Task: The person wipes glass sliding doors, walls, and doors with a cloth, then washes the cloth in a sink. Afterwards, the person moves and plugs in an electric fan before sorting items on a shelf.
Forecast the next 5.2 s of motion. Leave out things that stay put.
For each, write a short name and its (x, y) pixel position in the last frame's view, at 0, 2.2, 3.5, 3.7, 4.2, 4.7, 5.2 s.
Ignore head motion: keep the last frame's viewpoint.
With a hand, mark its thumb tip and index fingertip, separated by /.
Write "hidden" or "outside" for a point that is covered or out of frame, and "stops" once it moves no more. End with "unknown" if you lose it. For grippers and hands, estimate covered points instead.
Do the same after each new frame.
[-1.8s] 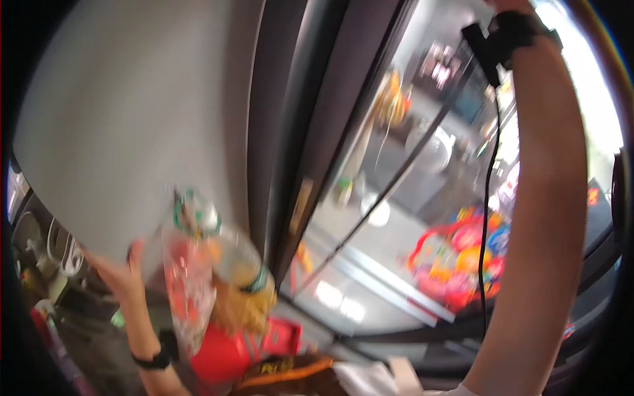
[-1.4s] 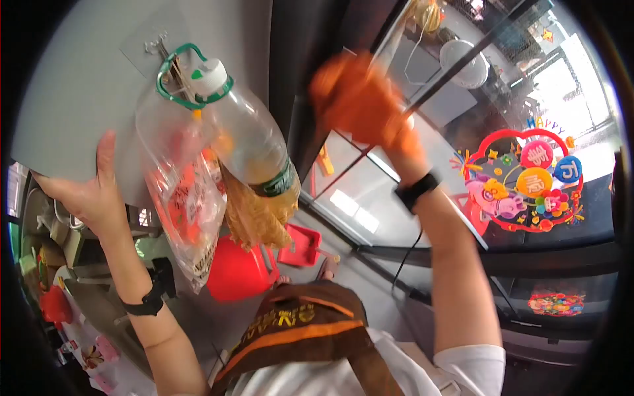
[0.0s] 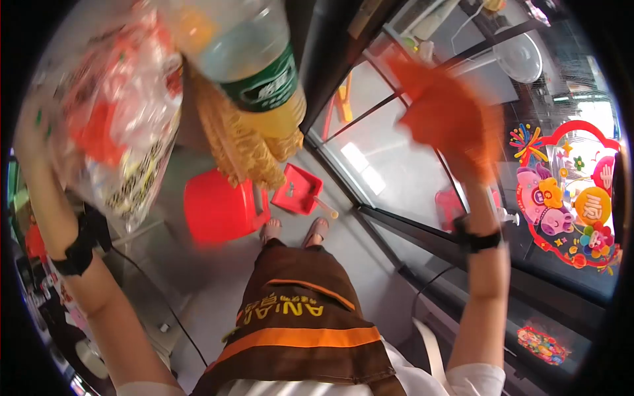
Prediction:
orange cloth: (446, 111) (302, 144) (333, 145) (315, 146) (356, 182) (401, 215) (374, 192)
right hand: (432, 134)/(429, 110) (302, 143)/(304, 134) (318, 141)/(318, 139) (309, 148)/(308, 145) (351, 178)/(350, 176) (379, 192)/(383, 189) (373, 193)/(376, 188)

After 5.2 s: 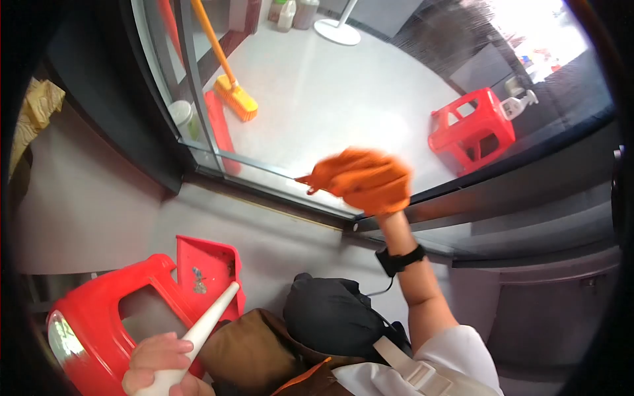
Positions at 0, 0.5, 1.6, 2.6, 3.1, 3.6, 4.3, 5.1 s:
orange cloth: (362, 180) hidden (316, 180) (268, 207) (217, 162) (291, 80) (318, 203) hidden
red dustpan with white handle: (210, 277) (198, 286) (154, 302) (164, 292) (185, 296) (192, 302) (193, 289) (166, 292)
left hand: outside/(137, 360) outside/(157, 348) (199, 391)/(178, 370) (207, 384)/(165, 357) outside/(152, 346) (195, 390)/(162, 341) (199, 392)/(163, 353) (204, 382)/(170, 353)
right hand: (361, 182)/(361, 169) (555, 66)/(566, 49) (291, 180)/(273, 160) (239, 207)/(231, 203) (224, 195)/(226, 187) (305, 82)/(277, 53) (319, 191)/(309, 180) outside

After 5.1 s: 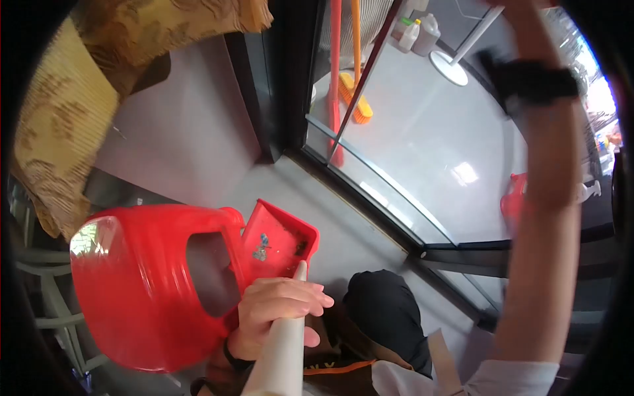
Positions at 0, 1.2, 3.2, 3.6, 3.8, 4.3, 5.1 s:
red dustpan with white handle: (277, 246) (283, 258) stops

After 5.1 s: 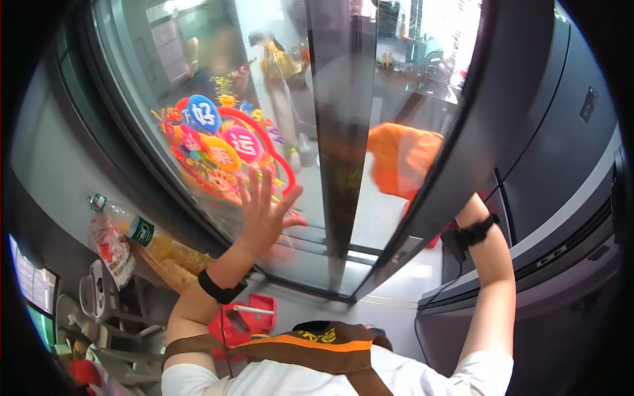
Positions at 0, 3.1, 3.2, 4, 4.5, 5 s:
orange cloth: (404, 158) hidden hidden (494, 193) (397, 296) (369, 306)
sliding glass door with 好运来 sticker: (238, 148) (200, 107) stops

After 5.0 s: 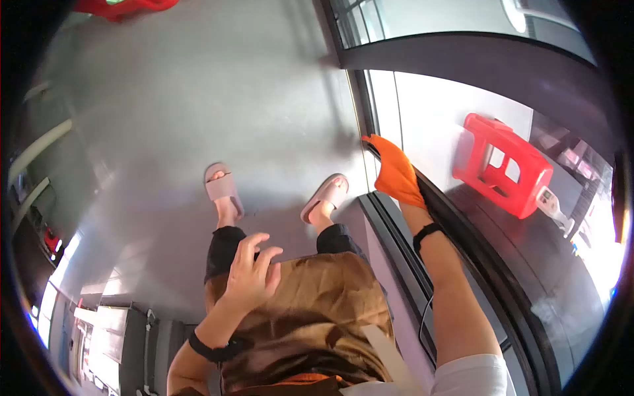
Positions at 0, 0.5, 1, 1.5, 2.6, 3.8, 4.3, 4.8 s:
orange cloth: (396, 172) (362, 108) (353, 108) (358, 113) (374, 151) hidden (365, 92) (381, 200)
left hand: (274, 264)/(277, 250) (282, 224)/(281, 200) (253, 213)/(251, 190) (243, 172)/(239, 155) (275, 165)/(278, 147) (281, 202)/(288, 187) (284, 195)/(287, 180) (297, 175)/(303, 159)
right hand: (378, 158)/(374, 134) (352, 104)/(350, 96) (346, 94)/(344, 84) (351, 106)/(351, 101) (364, 142)/(365, 130) (458, 77)/(456, 79) (362, 85)/(362, 82) (382, 193)/(383, 184)

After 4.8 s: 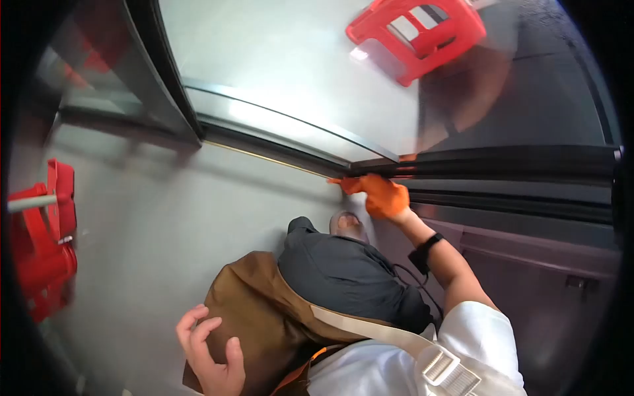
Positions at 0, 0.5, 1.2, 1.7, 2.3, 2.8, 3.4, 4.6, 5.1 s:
orange cloth: (378, 195) (393, 189) (347, 163) (263, 127) (232, 79) hidden hidden hidden hidden
sliding glass door with 万事顺 sticker: (357, 74) (356, 64) outside hidden hidden hidden hidden hidden hidden
left hand: (232, 339)/(213, 321) (243, 361)/(226, 342) (259, 131)/(141, 24) unknown
right hand: (371, 189)/(360, 181) (398, 178)/(398, 165) (338, 157)/(322, 145) (239, 120)/(234, 92) (196, 67)/(197, 47) unknown

